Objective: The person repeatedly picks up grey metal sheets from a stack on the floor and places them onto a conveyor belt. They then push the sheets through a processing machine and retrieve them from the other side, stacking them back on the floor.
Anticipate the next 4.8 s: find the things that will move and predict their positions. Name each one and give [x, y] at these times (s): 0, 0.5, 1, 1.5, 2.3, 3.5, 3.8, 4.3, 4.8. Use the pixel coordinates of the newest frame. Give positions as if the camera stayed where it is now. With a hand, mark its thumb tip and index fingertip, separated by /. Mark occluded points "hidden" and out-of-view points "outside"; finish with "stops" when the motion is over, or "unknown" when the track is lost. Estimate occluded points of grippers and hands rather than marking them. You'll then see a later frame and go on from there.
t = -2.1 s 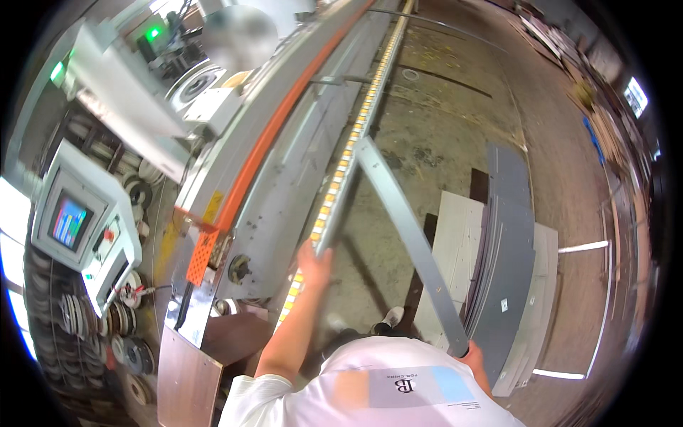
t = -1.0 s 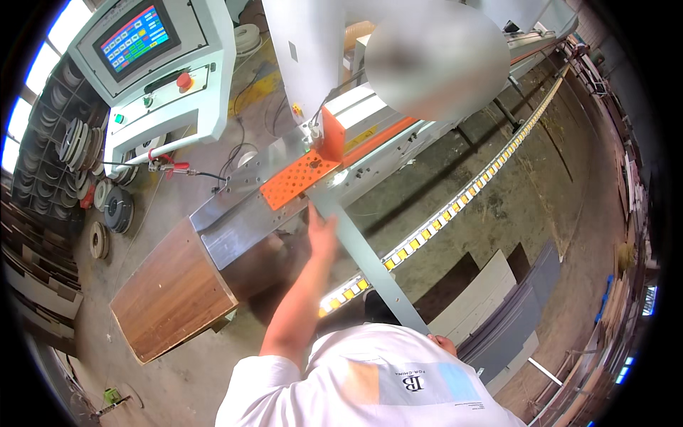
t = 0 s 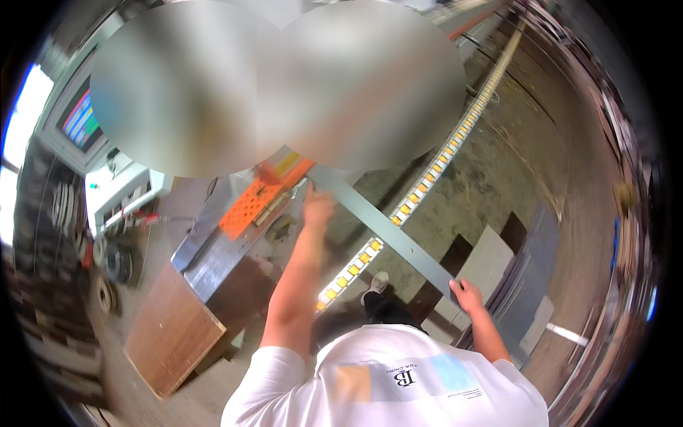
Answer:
long narrow grey strip: [390, 233] [551, 76] stops
short grey notched panel: [512, 312] [512, 312] [512, 312] [488, 366] [464, 401] [341, 345] [251, 334] [211, 313] [229, 290]
left hand: [326, 194]/[313, 183] [398, 310]/[401, 306] [338, 330]/[338, 329] [339, 347]/[338, 345] [444, 363]/[438, 357] [279, 366]/[283, 354] [231, 365]/[231, 362] [230, 350]/[238, 346] [245, 335]/[258, 330]
right hand: [453, 284]/[459, 286] [408, 375]/[407, 377] [407, 388]/[400, 388] [424, 385]/[419, 382] [356, 425]/[351, 421] [457, 366]/[452, 359] [401, 309]/[397, 307] [304, 302]/[306, 295] [317, 285]/[320, 275]

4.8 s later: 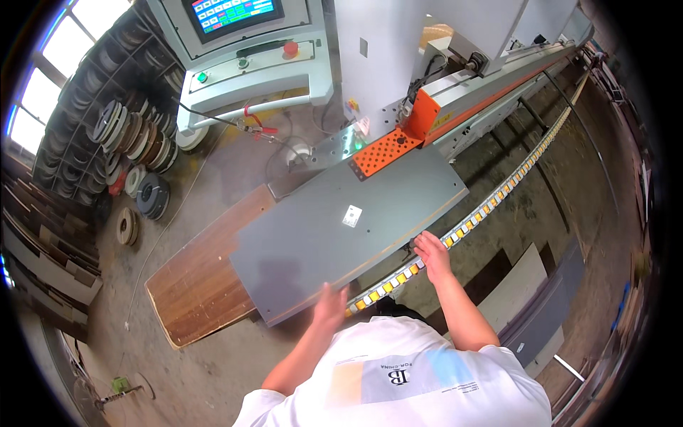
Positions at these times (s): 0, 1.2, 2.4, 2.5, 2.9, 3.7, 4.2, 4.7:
short grey notched panel: [350, 221] [545, 263] stops
air blow gun with hose: [241, 126] [253, 129] [427, 406] [422, 410] [429, 426] [463, 383] [465, 356] [526, 315]
left hand: [325, 284]/[338, 281] [268, 136]/[262, 131] [420, 383]/[423, 374] [415, 388]/[419, 380] [423, 406]/[426, 404] [462, 362]/[460, 358] [455, 341]/[456, 340] [509, 309]/[507, 307]
right hand: [425, 239]/[423, 233] [437, 356]/[437, 356] [346, 409]/[346, 408] [342, 408]/[341, 407] [330, 385]/[328, 382] [359, 391]/[355, 388] [364, 399]/[361, 397] [374, 408]/[370, 406]

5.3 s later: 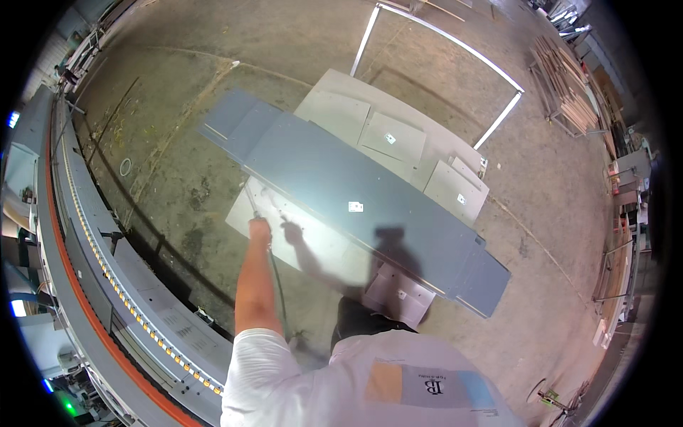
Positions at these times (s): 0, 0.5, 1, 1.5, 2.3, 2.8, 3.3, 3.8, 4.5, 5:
air blow gun with hose: [258, 217] [277, 187] [243, 194] [245, 163] [326, 195] [229, 229] [353, 307] [336, 176] [333, 176] [318, 282]
left hand: [269, 222]/[271, 225] [290, 191]/[289, 194] [253, 197]/[254, 201] [251, 169]/[254, 174] [318, 212]/[320, 209] [240, 231]/[241, 233] [345, 312]/[346, 307] [337, 182]/[336, 186] [333, 176]/[333, 182] [323, 294]/[320, 289]
right hand: [430, 334]/[430, 333] [430, 328]/[429, 329] [428, 321]/[427, 322] [427, 321]/[427, 322] [427, 332]/[426, 333] [428, 338]/[427, 339] [429, 339]/[427, 339] [418, 367]/[416, 367] [415, 379]/[412, 379] [443, 348]/[440, 346]

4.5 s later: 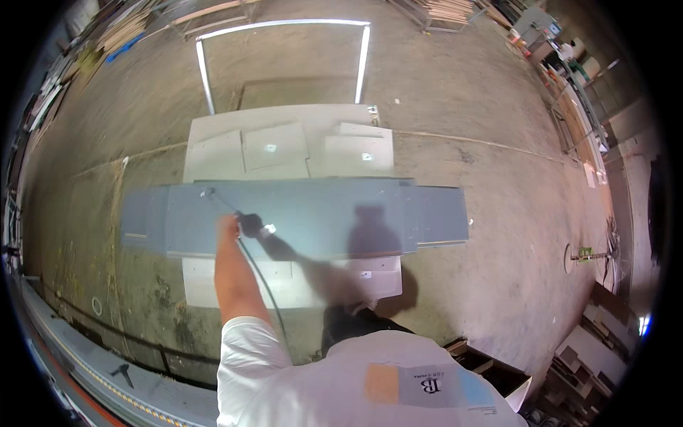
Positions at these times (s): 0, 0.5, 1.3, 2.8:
air blow gun with hose: [235, 217] [286, 310] [422, 414] outside
left hand: [235, 216]/[239, 222] [296, 317]/[292, 315] [435, 411]/[422, 410] outside
right hand: [429, 338]/[428, 338] [436, 295]/[434, 294] [385, 290]/[396, 291] [424, 326]/[425, 321]

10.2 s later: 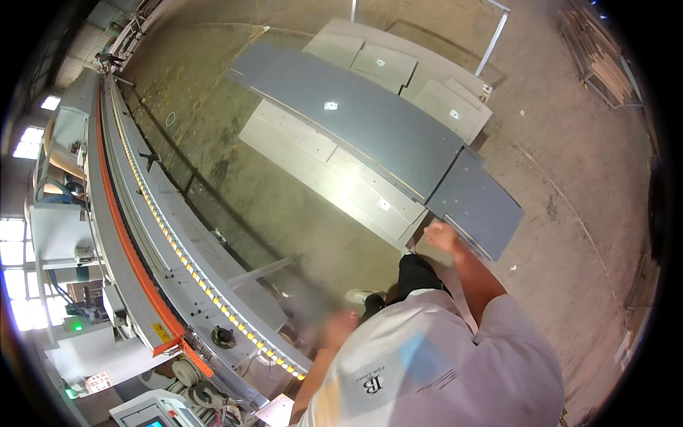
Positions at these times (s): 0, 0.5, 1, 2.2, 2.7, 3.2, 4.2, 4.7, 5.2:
long grey rectangular panel: [350, 115] [350, 116] [358, 120] [351, 193] [321, 319] [330, 390] [278, 407] [269, 409] [274, 405]
left hand: [355, 317]/[353, 314] [366, 350]/[367, 348] [367, 304]/[367, 305] [349, 249]/[353, 247] [354, 356]/[357, 343] [379, 404]/[379, 395] [336, 410]/[335, 402] [336, 404]/[335, 397] [331, 390]/[333, 384]
right hand: [426, 230]/[429, 235] [430, 182]/[433, 189] [444, 205]/[447, 209] [535, 210]/[528, 219] [421, 150]/[422, 157] [293, 267]/[302, 258] [265, 345]/[274, 340] [254, 343]/[262, 339] [249, 340]/[259, 336]

